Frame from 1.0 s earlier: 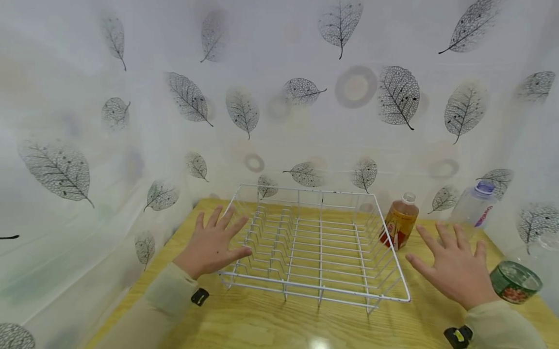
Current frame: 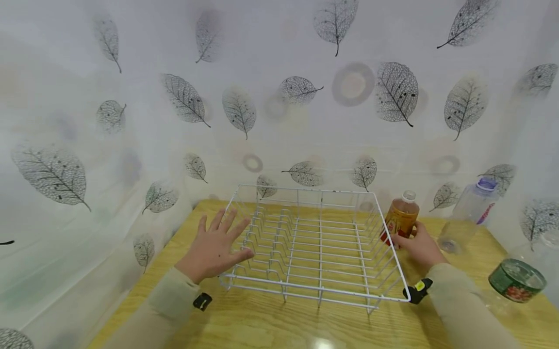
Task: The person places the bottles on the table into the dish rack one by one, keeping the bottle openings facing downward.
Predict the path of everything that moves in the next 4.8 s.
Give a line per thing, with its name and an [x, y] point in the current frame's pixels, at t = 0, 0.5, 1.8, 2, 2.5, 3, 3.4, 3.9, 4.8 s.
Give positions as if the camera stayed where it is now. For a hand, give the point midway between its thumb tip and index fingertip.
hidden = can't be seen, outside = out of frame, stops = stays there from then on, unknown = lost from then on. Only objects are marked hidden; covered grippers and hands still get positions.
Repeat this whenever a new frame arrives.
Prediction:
red and yellow labeled tea bottle: [400, 220] [401, 218] [333, 244] [326, 246] [325, 248] [324, 249] [332, 243] [339, 235] [347, 241]
right hand: [401, 228] [400, 229] [349, 246] [341, 249] [336, 251] [336, 251] [348, 232] [352, 219] [346, 229]

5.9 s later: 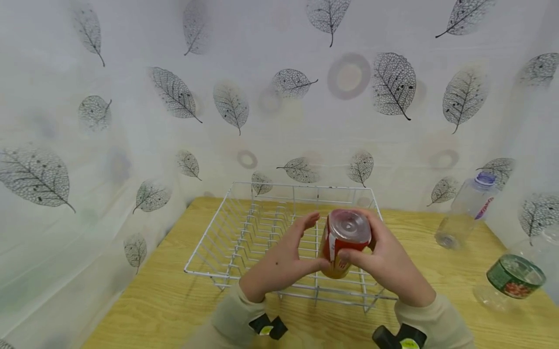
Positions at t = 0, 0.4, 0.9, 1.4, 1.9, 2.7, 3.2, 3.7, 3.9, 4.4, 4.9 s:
red and yellow labeled tea bottle: [342, 246] [345, 245] [350, 241] [356, 235] [340, 216] [310, 189] [303, 189] stops
left hand: [326, 235] [292, 231] [235, 231] [204, 232] [203, 236] stops
right hand: [341, 229] [346, 227] [352, 223] [359, 217] [340, 196] [310, 168] [304, 169] [306, 170] [308, 170] [315, 165] [339, 158]

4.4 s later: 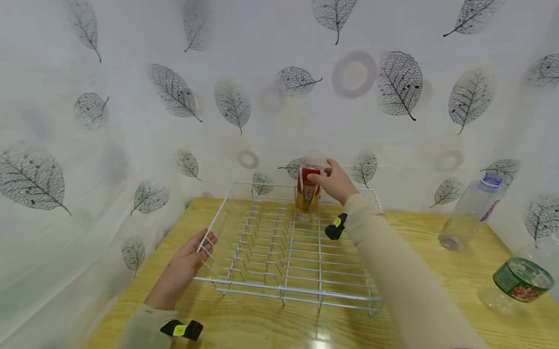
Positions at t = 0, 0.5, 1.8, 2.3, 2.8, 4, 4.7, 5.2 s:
clear bottle with green label: [524, 277] [524, 277] [524, 277] [524, 277] hidden [485, 239] [401, 221] [351, 233]
left hand: [204, 239] [204, 240] [205, 241] [205, 240] [205, 240] [205, 235] [235, 224] [290, 236]
right hand: [319, 165] [344, 159] unknown

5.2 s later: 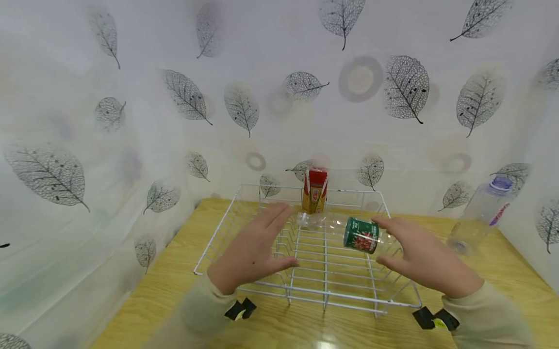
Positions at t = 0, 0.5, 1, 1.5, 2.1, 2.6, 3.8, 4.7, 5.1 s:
clear bottle with green label: [356, 234] [336, 249] [328, 254] [326, 253] [323, 245] [332, 239] [354, 242] [369, 235] [364, 211]
left hand: [296, 235] [332, 255] [328, 257] [325, 255] [322, 248] [331, 242] [300, 241] [214, 238] [214, 238]
right hand: [374, 238] [350, 251] [341, 255] [339, 254] [351, 233] [371, 212] [366, 215] [382, 206] [371, 183]

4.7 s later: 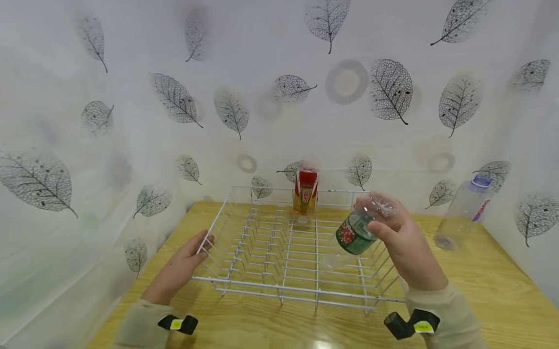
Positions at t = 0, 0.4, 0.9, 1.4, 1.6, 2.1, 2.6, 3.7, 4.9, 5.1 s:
clear bottle with green label: [356, 233] [351, 210] [339, 189] [335, 187] [333, 186] stops
right hand: [368, 205] [358, 183] [340, 161] [338, 159] [336, 159] [332, 160] [333, 161] [349, 150] [476, 188] [490, 202]

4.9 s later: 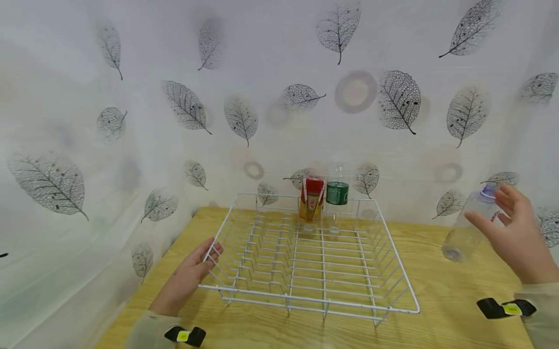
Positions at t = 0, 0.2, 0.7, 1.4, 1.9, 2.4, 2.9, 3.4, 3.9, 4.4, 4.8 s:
clear Ganten bottle with purple neck: [471, 223] [471, 223] [471, 223] [473, 223] [484, 221] [469, 206] [422, 200] [359, 221] [320, 247] [314, 254] [314, 256]
left hand: [212, 248] [211, 248] [212, 248] [211, 249] [212, 249] [212, 248] [224, 232] [270, 230] [311, 249] [311, 258] [309, 259]
right hand: [486, 198] [500, 212] [483, 232] [467, 235] [463, 235] [454, 221] [426, 216] [379, 233] [340, 252] [328, 255] [328, 258]

